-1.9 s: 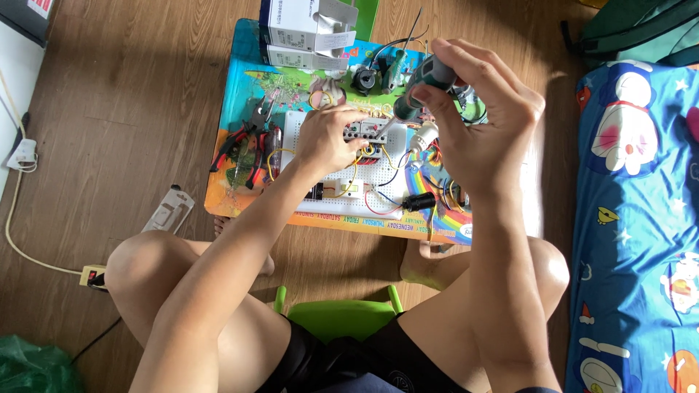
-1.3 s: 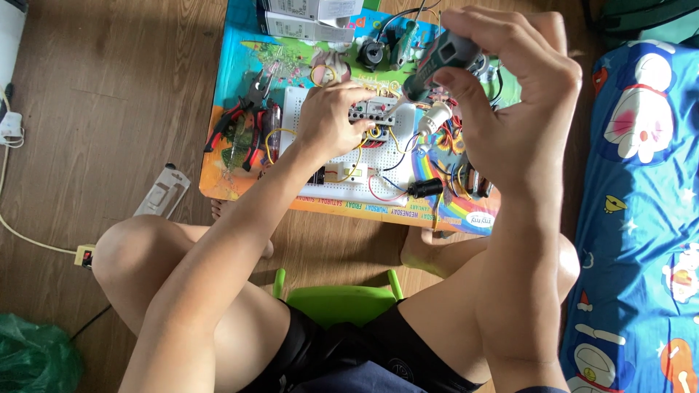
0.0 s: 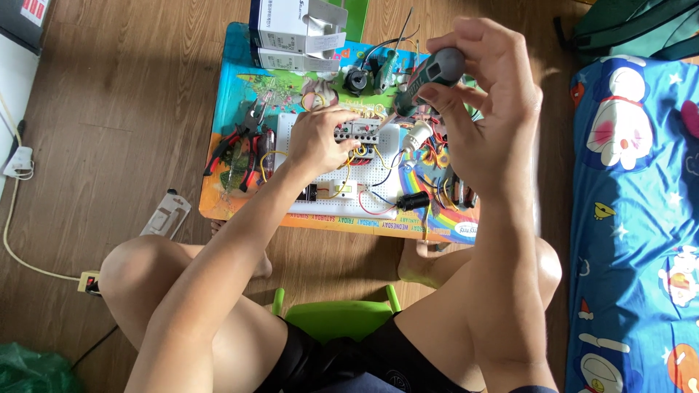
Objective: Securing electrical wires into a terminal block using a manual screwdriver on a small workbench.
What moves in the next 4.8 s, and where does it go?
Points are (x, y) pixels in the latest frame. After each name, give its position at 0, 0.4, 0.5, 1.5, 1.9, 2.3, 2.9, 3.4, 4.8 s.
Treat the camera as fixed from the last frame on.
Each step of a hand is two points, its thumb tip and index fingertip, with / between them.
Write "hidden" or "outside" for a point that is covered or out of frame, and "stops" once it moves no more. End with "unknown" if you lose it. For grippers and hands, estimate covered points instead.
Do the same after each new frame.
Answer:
green and gray screwdriver: (423, 83) (425, 88) (428, 88) (428, 83) (410, 96) (412, 97) (422, 102) (424, 98) (382, 118)
left hand: (357, 143)/(358, 115) (358, 143)/(357, 115) (357, 143)/(357, 115) (356, 143)/(357, 115) (358, 143)/(358, 116) (359, 143)/(358, 115) (357, 144)/(359, 115) (359, 144)/(358, 115) (324, 148)/(328, 114)
right hand: (423, 81)/(455, 36) (423, 90)/(439, 60) (421, 94)/(441, 65) (436, 77)/(444, 49) (419, 99)/(408, 70) (406, 97)/(411, 68) (416, 104)/(425, 71) (407, 107)/(437, 59) (388, 121)/(400, 76)

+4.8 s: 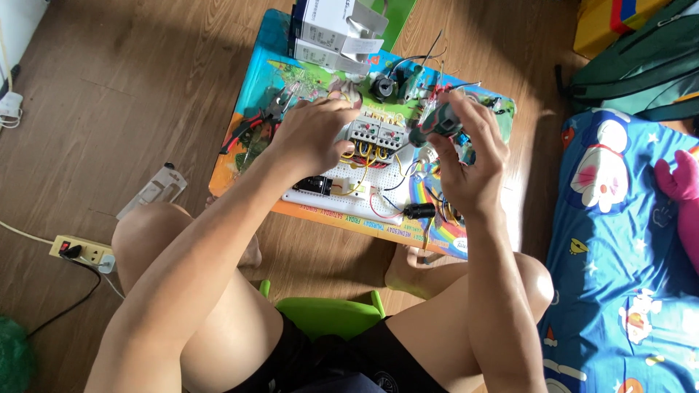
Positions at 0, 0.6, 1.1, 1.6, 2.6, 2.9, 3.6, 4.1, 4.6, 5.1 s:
green and gray screwdriver: (430, 124) (437, 114) (435, 117) (448, 129) (458, 120) (457, 119) (435, 124) stops
left hand: (350, 145)/(359, 113) (382, 159)/(396, 122) (387, 161)/(397, 121) (391, 151)/(393, 123) (383, 145)/(391, 125) (385, 146)/(391, 125) (380, 146)/(390, 124) (381, 157)/(391, 118) stops
right hand: (434, 128)/(458, 88) (434, 115)/(456, 88) (427, 115)/(457, 91) (442, 131)/(469, 97) (462, 122)/(485, 96) (460, 123)/(482, 95) (443, 129)/(447, 103) (431, 126)/(447, 103) (424, 124)/(448, 105) (421, 125)/(450, 105)

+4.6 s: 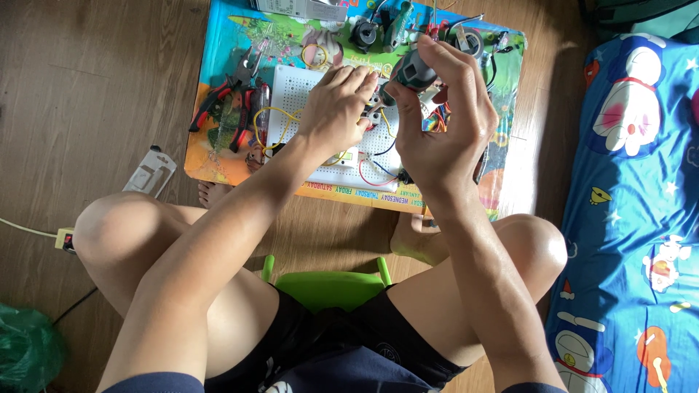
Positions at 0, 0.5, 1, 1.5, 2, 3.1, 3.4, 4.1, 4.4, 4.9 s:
green and gray screwdriver: (406, 75) (407, 74) (411, 73) (409, 78) (385, 75) (382, 75) (385, 72) (381, 74) stops
left hand: (368, 118)/(374, 73) (367, 118)/(374, 73) (360, 119)/(374, 77) (356, 116)/(373, 72) (355, 116)/(374, 73) (361, 119)/(372, 74) (356, 113)/(372, 76) (358, 114)/(372, 79) (358, 113)/(372, 77) (357, 113)/(363, 96)
right hand: (396, 75)/(421, 46) (392, 77)/(423, 45) (397, 79)/(427, 40) (403, 86)/(432, 47) (391, 82)/(393, 47) (386, 80)/(390, 44) (372, 73)/(394, 34) (389, 77)/(383, 35) (379, 75)/(386, 44) (377, 75)/(391, 48)

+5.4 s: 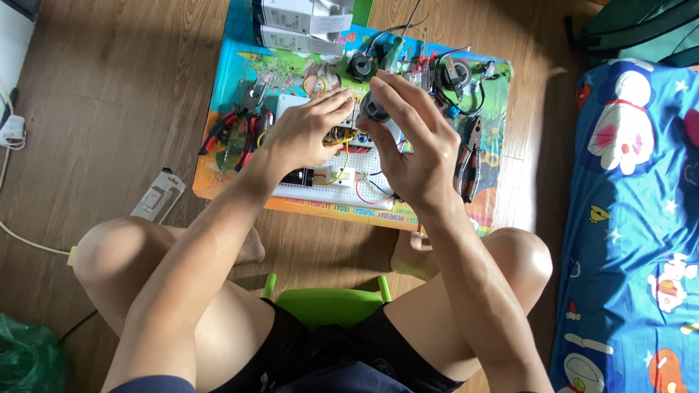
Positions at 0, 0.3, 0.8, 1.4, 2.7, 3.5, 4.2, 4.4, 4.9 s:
green and gray screwdriver: (372, 108) (371, 111) (368, 109) (365, 110) (343, 135) (344, 117) (343, 121) (345, 119) (347, 115)
left hand: (338, 142)/(353, 100) (344, 143)/(353, 99) (329, 124)/(354, 104) (322, 122)/(355, 102) (317, 124)/(356, 101) (322, 124)/(356, 103) (318, 125)/(356, 102) (349, 140)/(355, 104) (359, 135)/(355, 99)
right hand: (360, 118)/(373, 86) (362, 118)/(375, 88) (362, 113)/(372, 84) (363, 115)/(372, 83) (341, 151)/(352, 128) (344, 125)/(349, 93) (332, 124)/(350, 103) (333, 121)/(351, 101) (336, 119)/(353, 92)

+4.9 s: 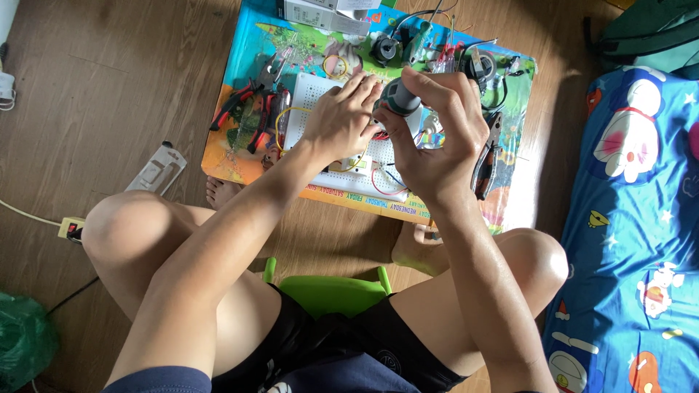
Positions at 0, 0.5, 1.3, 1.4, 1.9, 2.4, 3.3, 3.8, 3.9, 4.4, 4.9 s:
green and gray screwdriver: (395, 99) (395, 100) (395, 103) (394, 104) (408, 108) (396, 114) (381, 112) (379, 101) (379, 98) stops
left hand: (380, 122)/(379, 83) (379, 125)/(362, 120) (342, 122)/(363, 113) (340, 122)/(368, 113) (344, 120)/(392, 97) (333, 109)/(386, 94) (332, 126)/(385, 92) (336, 122)/(383, 93) (345, 115)/(381, 99) (348, 116)/(357, 119) (337, 117)/(368, 106)
right hand: (381, 103)/(406, 75) (379, 107)/(406, 78) (375, 105)/(396, 80) (375, 108)/(396, 80) (398, 117)/(426, 88) (392, 126)/(422, 103) (360, 112)/(399, 86) (379, 108)/(391, 72) (378, 97)/(394, 66) (375, 103)/(380, 68) (364, 95)/(389, 66)

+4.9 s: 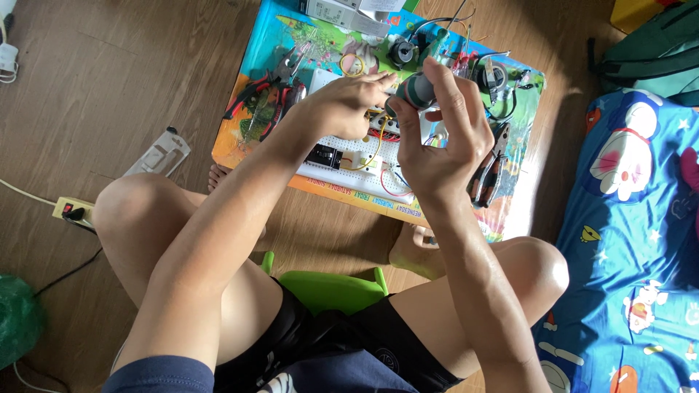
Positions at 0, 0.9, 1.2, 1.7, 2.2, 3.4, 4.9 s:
green and gray screwdriver: (410, 94) (424, 98) (455, 98) (406, 111) (400, 76) (388, 102) (426, 76)
left hand: (355, 114)/(385, 106) (351, 128)/(390, 91) (340, 116)/(397, 97) (363, 123)/(393, 87) (360, 120)/(384, 82) (358, 130)/(364, 110) (342, 119)/(385, 90)
right hand: (398, 93)/(430, 66) (405, 102)/(446, 69) (436, 110)/(494, 66) (387, 124)/(419, 90) (409, 83)/(401, 46) (366, 112)/(373, 85) (414, 82)/(454, 27)

